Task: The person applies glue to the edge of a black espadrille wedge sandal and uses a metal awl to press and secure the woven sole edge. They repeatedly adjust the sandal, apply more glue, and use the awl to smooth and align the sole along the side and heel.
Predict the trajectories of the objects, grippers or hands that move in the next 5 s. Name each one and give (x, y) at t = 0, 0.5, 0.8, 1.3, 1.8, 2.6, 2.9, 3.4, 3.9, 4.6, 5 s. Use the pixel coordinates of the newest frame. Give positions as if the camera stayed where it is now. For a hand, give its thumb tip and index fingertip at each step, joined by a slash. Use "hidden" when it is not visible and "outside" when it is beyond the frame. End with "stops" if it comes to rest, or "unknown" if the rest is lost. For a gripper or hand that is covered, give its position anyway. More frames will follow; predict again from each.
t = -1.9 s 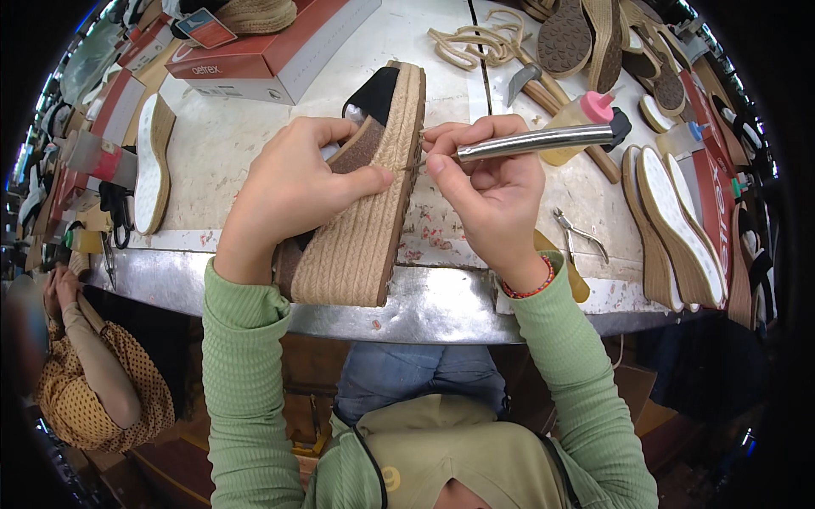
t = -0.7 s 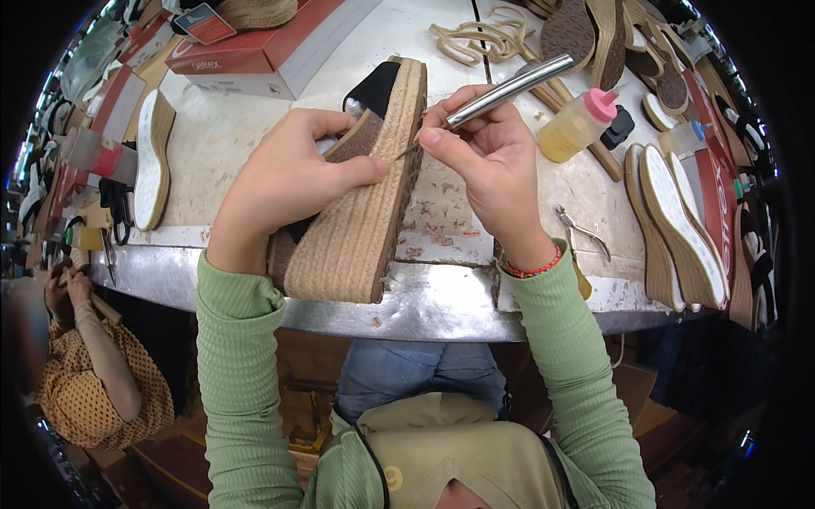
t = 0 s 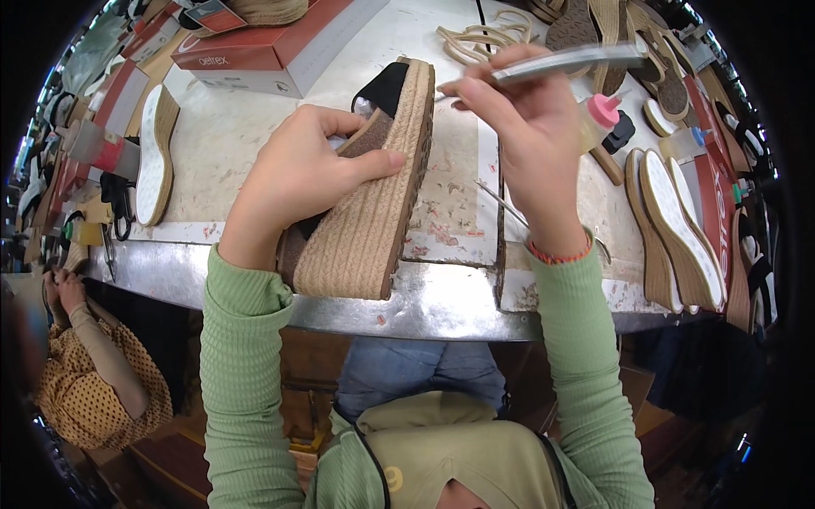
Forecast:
silver metal-handled awl: (545, 64) (523, 210) (528, 214) (523, 212) (524, 202) (529, 163) (526, 177) (523, 137) (508, 112) (515, 95) (522, 141)
left hand: (403, 157)/(378, 151) (402, 153)/(370, 148) (403, 157)/(370, 146) (401, 157)/(371, 148) (402, 161)/(371, 149) (400, 162)/(371, 149) (401, 162)/(371, 149) (405, 165)/(371, 148) (406, 187)/(368, 148) (396, 168)/(369, 147) (393, 159)/(371, 145)
right hand: (443, 103)/(464, 75) (432, 187)/(461, 173) (433, 187)/(462, 175) (434, 182)/(461, 172) (438, 180)/(465, 166) (446, 162)/(478, 141) (434, 168)/(470, 149) (446, 146)/(474, 125) (446, 138)/(462, 110) (441, 125)/(460, 99) (439, 156)/(463, 131)

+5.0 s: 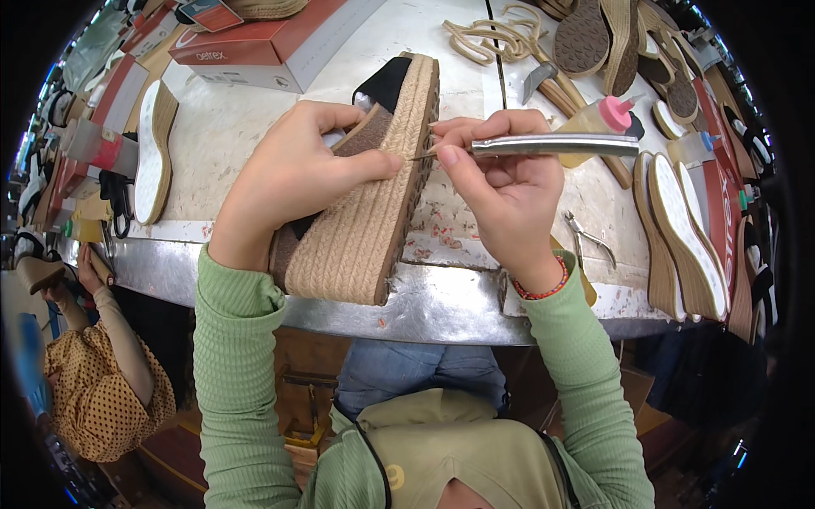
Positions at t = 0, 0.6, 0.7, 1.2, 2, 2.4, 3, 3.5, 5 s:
black espadrille wedge sandal: (368, 188) (370, 190) (372, 190) (391, 189) stops
silver metal-handled awl: (531, 144) (532, 158) (531, 129) (538, 154) (535, 154) (538, 161) (538, 161) (544, 174) (514, 152)
left hand: (396, 160)/(373, 143) (402, 164)/(372, 143) (403, 168)/(371, 144) (412, 185)/(382, 154) (407, 181)/(372, 147) (409, 191)/(368, 135) (412, 191)/(373, 131) (410, 193)/(372, 134) (416, 200)/(372, 140)
right hand: (444, 157)/(470, 131) (438, 159)/(465, 136) (438, 151)/(459, 124) (480, 157)/(499, 135) (466, 164)/(489, 143) (463, 171)/(487, 149) (457, 175)/(484, 154) (457, 183)/(483, 162) (459, 164)/(476, 148)

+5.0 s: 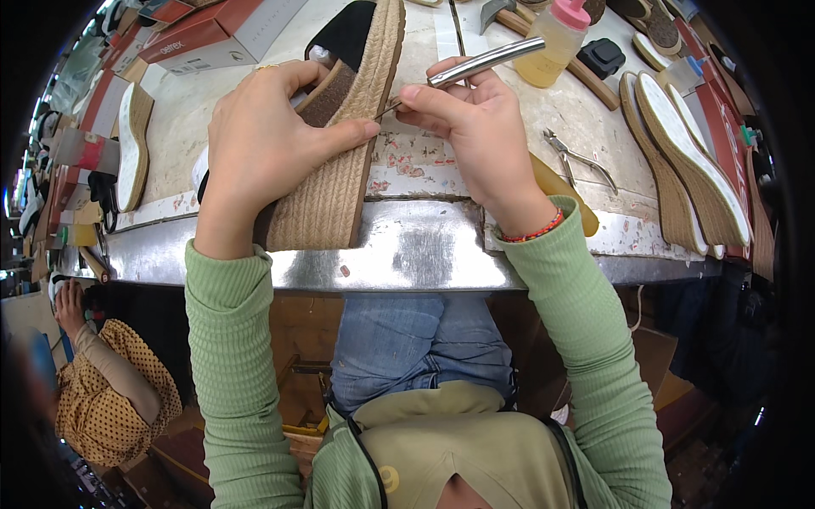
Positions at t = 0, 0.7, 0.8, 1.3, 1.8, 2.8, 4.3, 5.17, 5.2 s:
silver metal-handled awl: (466, 67) (494, 66) (491, 66) (501, 63) (506, 54) (455, 13) (426, 2) (457, 5) (453, 7)
left hand: (368, 135)/(322, 89) (371, 129)/(326, 93) (374, 125)/(327, 92) (382, 104)/(326, 95) (193, 166)/(186, 163) (350, 105)/(334, 79) (354, 106)/(330, 86) (365, 110)/(331, 92) (366, 110)/(331, 92)
right hand: (405, 87)/(426, 73) (429, 71)/(447, 59) (435, 68)/(451, 57) (451, 59)/(467, 54) (447, 56)/(467, 44) (383, 70)/(401, 29) (375, 62)/(392, 18) (398, 50)/(413, 13) (395, 55)/(410, 15)

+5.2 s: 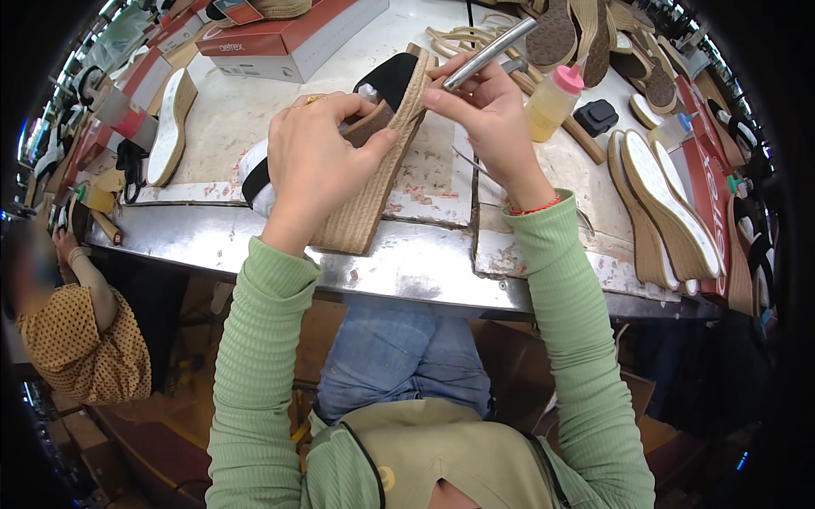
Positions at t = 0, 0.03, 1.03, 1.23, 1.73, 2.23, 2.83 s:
black espadrille wedge sandal: (364, 150) (365, 150) (361, 145) (359, 150) (359, 150) (351, 153) (344, 158)
silver metal-handled awl: (476, 61) (473, 63) (527, 62) (560, 73) (526, 72) (516, 80) (398, 120)
left hand: (391, 136)/(365, 117) (392, 137)/(365, 117) (400, 128)/(368, 110) (350, 90)/(338, 80) (207, 243)/(208, 238) (341, 228)/(285, 203) (331, 208)/(314, 188)
right hand: (425, 92)/(441, 63) (422, 96)/(439, 65) (478, 63)/(497, 50) (516, 64)/(530, 57) (471, 75)/(485, 65) (447, 91)/(463, 70) (346, 167)/(369, 128)

